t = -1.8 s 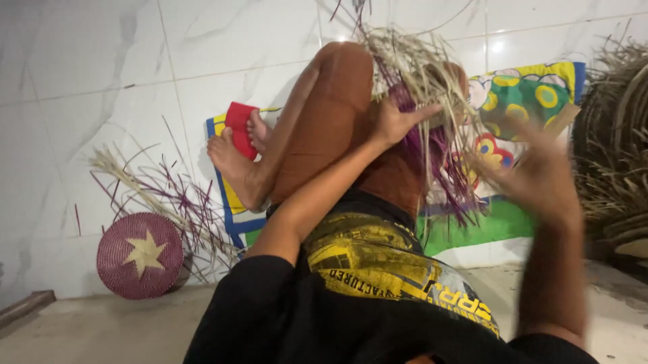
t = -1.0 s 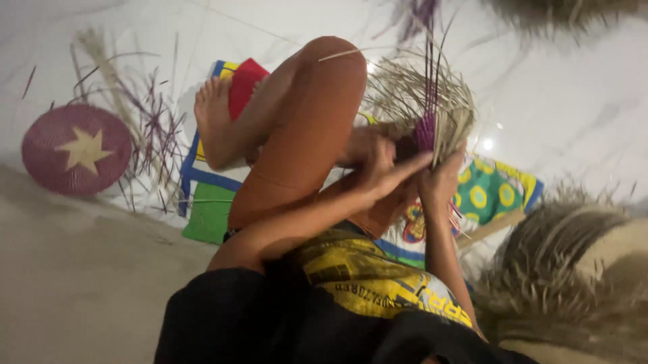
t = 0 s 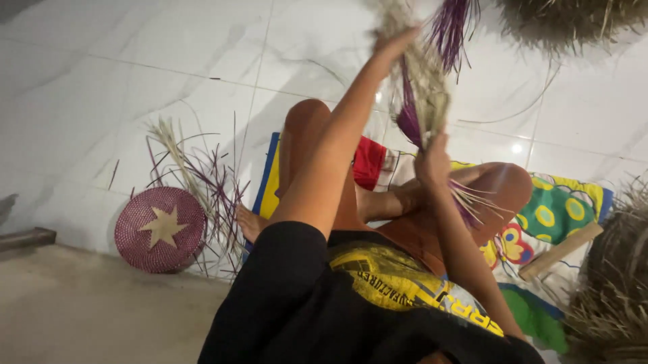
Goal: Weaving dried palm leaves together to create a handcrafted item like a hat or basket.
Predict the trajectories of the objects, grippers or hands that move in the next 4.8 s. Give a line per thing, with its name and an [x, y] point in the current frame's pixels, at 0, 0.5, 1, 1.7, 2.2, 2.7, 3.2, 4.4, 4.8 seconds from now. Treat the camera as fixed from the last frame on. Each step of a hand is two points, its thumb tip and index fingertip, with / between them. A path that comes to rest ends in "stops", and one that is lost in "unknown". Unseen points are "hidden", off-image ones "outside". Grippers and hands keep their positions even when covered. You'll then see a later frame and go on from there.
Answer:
unfinished weaving of tan and purple palm strips: [421, 111] [403, 121] [411, 132] [408, 134] [408, 133] [407, 132] [413, 140] [405, 139] [409, 142]
left hand: [415, 31]/[411, 28] [397, 110]/[392, 115] [408, 119]/[400, 124] [394, 126]/[391, 118] [405, 139]/[402, 132] [403, 148]/[401, 150] [404, 151]/[401, 142] [407, 152]/[401, 158] [406, 129]/[398, 149]
right hand: [424, 153]/[442, 127] [393, 162]/[423, 135] [431, 192]/[430, 183] [406, 143]/[418, 152] [410, 146]/[417, 156] [452, 142]/[450, 142] [462, 177]/[469, 172] [404, 140]/[413, 139] [397, 179]/[401, 175]

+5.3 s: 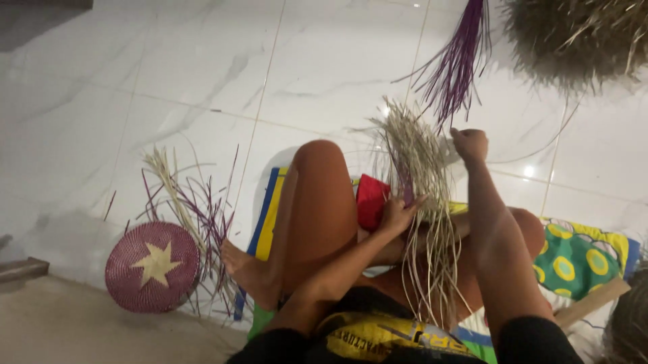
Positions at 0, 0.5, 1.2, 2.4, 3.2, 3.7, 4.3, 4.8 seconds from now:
unfinished weaving of tan and purple palm strips: [420, 187] [415, 221] stops
single purple palm strip: [452, 116] [477, 115] hidden [528, 176] [401, 190] [450, 174] [438, 188] [443, 166]
left hand: [423, 198]/[406, 218] [408, 213]/[407, 208] [396, 247]/[397, 246] [362, 178]/[365, 190] [398, 191]/[398, 190] [349, 183]/[350, 186] [401, 197]/[403, 200] [322, 167]/[326, 164]
right hand: [456, 131]/[457, 135] [489, 134]/[487, 132] [409, 247]/[402, 233] [588, 170]/[596, 146] [401, 199]/[405, 199] [516, 174]/[514, 173] [472, 183]/[462, 178] [553, 179]/[550, 175]

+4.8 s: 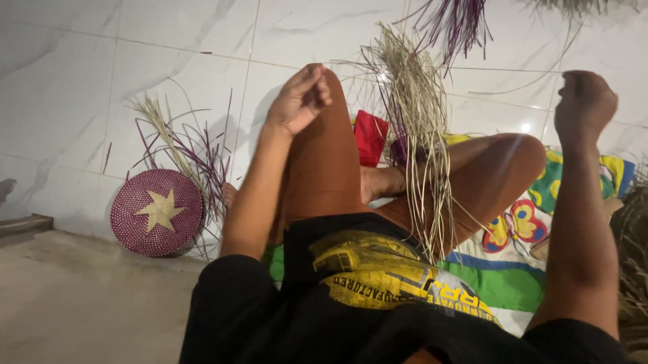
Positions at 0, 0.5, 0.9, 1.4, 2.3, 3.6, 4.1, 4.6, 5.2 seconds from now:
single purple palm strip: [451, 69] [473, 82] [440, 98] [393, 115] [432, 128] [516, 136] [516, 135] [483, 134] [480, 125]
left hand: [315, 73]/[319, 71] [426, 130]/[428, 126] [370, 103]/[370, 107] [346, 96]/[358, 84] [422, 130]/[400, 115] [417, 135]/[408, 133] [421, 136]/[408, 130] [421, 134]/[407, 138] [422, 133]/[408, 139]
right hand: [572, 82]/[568, 77] [454, 94]/[455, 93] [520, 89]/[523, 80] [460, 147]/[446, 128] [430, 132]/[436, 130] [425, 137]/[429, 132] [421, 139]/[422, 133] [527, 94]/[523, 91] [426, 146]/[432, 146]

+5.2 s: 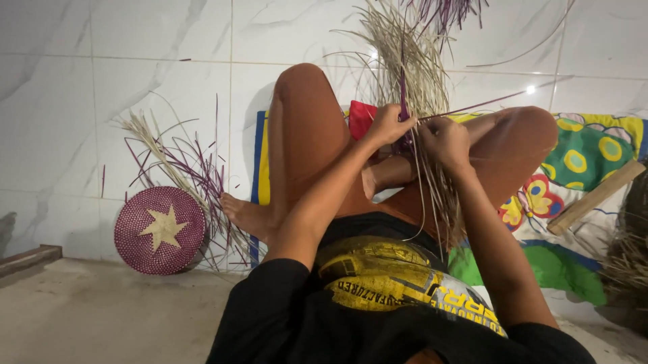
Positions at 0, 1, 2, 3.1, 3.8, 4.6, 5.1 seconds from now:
left hand: [415, 120]/[401, 127] [421, 120]/[410, 125] [418, 119]/[407, 119] [414, 113]/[400, 114] [414, 114]/[403, 122] [414, 102]/[408, 103] [414, 101]/[408, 103]
right hand: [420, 132]/[427, 131] [423, 146]/[423, 137] [428, 129]/[428, 126] [405, 146]/[411, 140] [422, 118]/[427, 118] stops

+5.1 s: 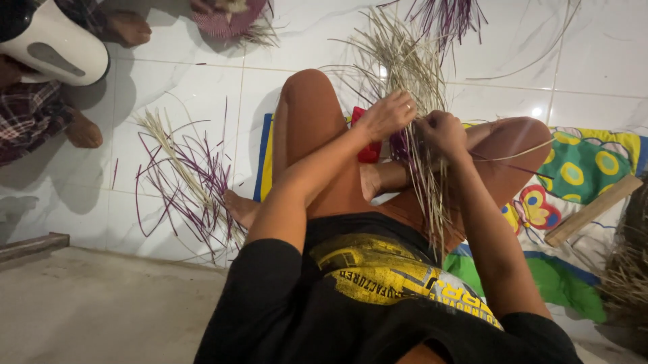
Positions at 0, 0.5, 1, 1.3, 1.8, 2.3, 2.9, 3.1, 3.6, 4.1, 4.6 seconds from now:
left hand: [413, 109]/[407, 110] [390, 131]/[393, 126] [386, 130]/[389, 124] [391, 127]/[387, 125] [390, 128]/[388, 124] [391, 126]/[390, 125] [393, 123]/[394, 120] [396, 120]/[396, 116] [398, 124]/[398, 120] [399, 129]/[399, 128] [397, 126]/[396, 123]
right hand: [420, 124]/[425, 127] [415, 122]/[423, 113] [403, 123]/[406, 116] [404, 122]/[408, 119] [405, 120]/[412, 120] [403, 127]/[406, 128] [410, 128]/[416, 113] [410, 145]/[418, 112] [402, 123]/[416, 119] [406, 136]/[407, 133] [403, 120]/[412, 119]

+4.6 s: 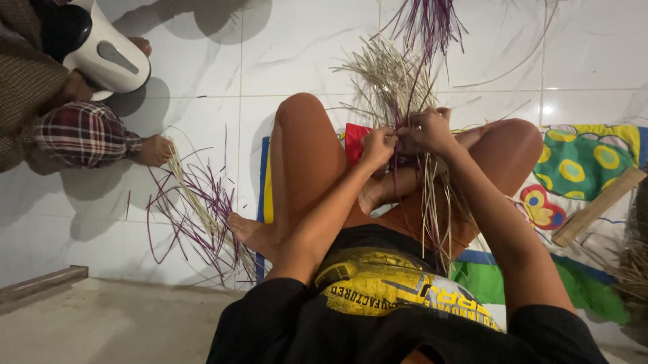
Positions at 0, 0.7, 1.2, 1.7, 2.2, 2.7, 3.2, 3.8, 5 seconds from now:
left hand: [394, 138]/[394, 135] [400, 140]/[397, 135] [400, 140]/[400, 134] [404, 138]/[402, 136] [405, 135]/[402, 132] [408, 135]/[405, 133] [402, 135]/[398, 139] [405, 138]/[401, 139] [404, 133]/[402, 137]
right hand: [399, 132]/[408, 130] [406, 131]/[413, 127] [405, 134]/[412, 131] [411, 144]/[416, 138] [409, 137]/[417, 132] [414, 131]/[420, 127] [417, 142]/[418, 139] [411, 131]/[417, 125] [414, 132]/[420, 133]

